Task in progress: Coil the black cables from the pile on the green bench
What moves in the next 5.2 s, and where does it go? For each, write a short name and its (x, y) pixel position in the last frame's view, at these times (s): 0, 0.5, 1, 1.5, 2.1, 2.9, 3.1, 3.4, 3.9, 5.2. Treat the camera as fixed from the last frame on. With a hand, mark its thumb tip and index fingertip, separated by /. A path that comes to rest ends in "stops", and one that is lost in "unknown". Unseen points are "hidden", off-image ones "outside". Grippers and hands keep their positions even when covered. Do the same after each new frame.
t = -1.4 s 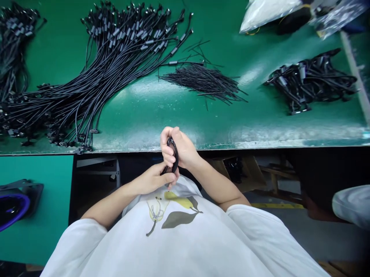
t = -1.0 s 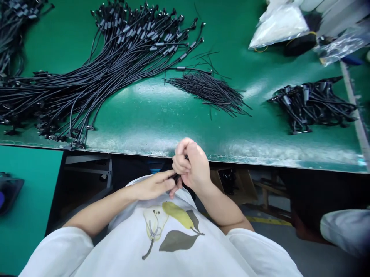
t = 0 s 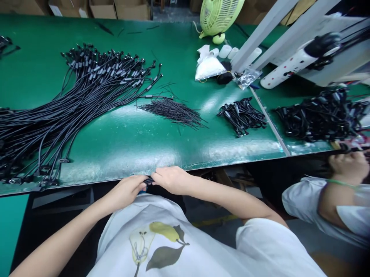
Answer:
black cable with connectors: (149, 181) (161, 186) (137, 163) (136, 155) (137, 180) (134, 165) (140, 164) (127, 178) (142, 156) (252, 115)
left hand: (145, 183)/(149, 187) (162, 189)/(159, 196) (131, 167)/(135, 173) (132, 162)/(140, 155) (139, 179)/(139, 187) (128, 172)/(139, 166) (139, 180)/(148, 182) (122, 170)/(134, 180) (143, 164)/(146, 156) unknown
right hand: (153, 182)/(157, 178) (163, 189)/(167, 189) (189, 117)/(187, 118) (149, 160)/(147, 160) (142, 185)/(144, 182) (137, 165)/(138, 171) (145, 166)/(145, 171) (136, 178)/(137, 180) (146, 162)/(145, 165) (253, 109)/(257, 108)

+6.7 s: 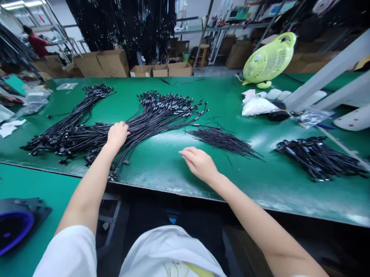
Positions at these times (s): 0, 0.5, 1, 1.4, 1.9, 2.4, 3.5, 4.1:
black cable with connectors: hidden (146, 141) (155, 103) (188, 150) (167, 155) (157, 152) (196, 193) (193, 204)
left hand: (131, 132)/(130, 131) (140, 146)/(143, 145) (107, 118)/(107, 128) (176, 169)/(185, 164) (144, 155)/(152, 158) (136, 155)/(145, 151) (193, 201)/(186, 215) (195, 193)/(192, 205)
right hand: (187, 159)/(181, 156) (151, 136)/(147, 133) (224, 85)/(228, 93) (195, 179)/(200, 182) (225, 160)/(217, 158) (223, 172)/(222, 173) (204, 170)/(192, 178) (194, 207)/(191, 193)

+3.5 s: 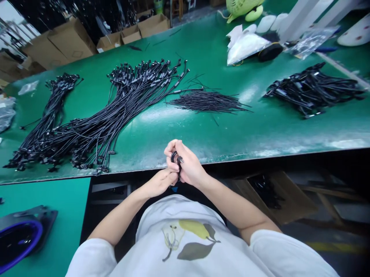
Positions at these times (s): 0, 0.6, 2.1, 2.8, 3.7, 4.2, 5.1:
black cable with connectors: (176, 165) (177, 175) (180, 151) (173, 134) (168, 163) (167, 146) (166, 148)
left hand: (175, 173)/(174, 185) (177, 164)/(177, 176) (176, 153)/(177, 161) (173, 140)/(178, 137) (168, 165)/(174, 167) (160, 160)/(172, 164) (169, 152)/(174, 146)
right hand: (177, 140)/(170, 151) (177, 177)/(175, 165) (195, 137)/(191, 136) (186, 137)/(183, 140) (171, 162)/(177, 165) (167, 151)/(171, 158) (173, 154)/(173, 157)

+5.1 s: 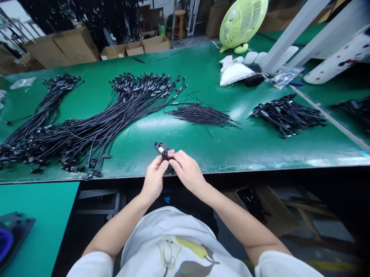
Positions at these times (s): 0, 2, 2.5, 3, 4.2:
black cable with connectors: (165, 155) (187, 157) hidden hidden hidden
left hand: (167, 159)/(172, 154) (186, 149)/(192, 142) (142, 153)/(146, 149) (83, 128)/(91, 125) outside
right hand: (171, 161)/(170, 164) (181, 159)/(184, 164) unknown

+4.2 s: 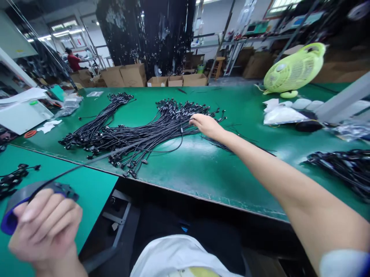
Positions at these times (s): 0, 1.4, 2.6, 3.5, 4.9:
black cable with connectors: (110, 154) (177, 158) (182, 159) (202, 188) (209, 203)
left hand: (27, 204)/(44, 207) (153, 165)/(159, 162) (161, 164)/(163, 163) (198, 188)/(199, 198) (211, 204)/(208, 211)
right hand: (191, 118)/(191, 123) (251, 175)/(247, 171) (248, 194)/(240, 190) (205, 181)/(205, 184) (214, 206)/(214, 203)

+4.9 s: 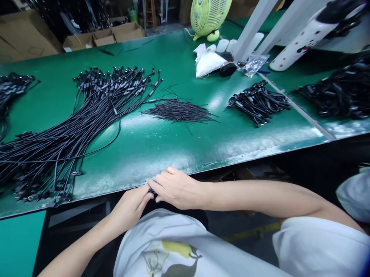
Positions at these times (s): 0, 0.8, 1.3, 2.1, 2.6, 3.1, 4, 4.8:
black cable with connectors: (152, 192) (151, 158) (145, 160) (166, 175) (138, 161) (141, 184) (160, 165) hidden
left hand: (152, 193)/(153, 201) (150, 163)/(153, 171) (143, 167)/(151, 161) (166, 186)/(160, 189) (127, 155)/(144, 152) (125, 170)/(144, 183) (162, 169)/(168, 167) (99, 152)/(97, 142)
right hand: (156, 195)/(158, 188) (193, 118)/(191, 118) (151, 169)/(150, 170) (156, 189)/(165, 183) (146, 157)/(148, 164) (154, 175)/(152, 178) (167, 158)/(157, 148) unknown

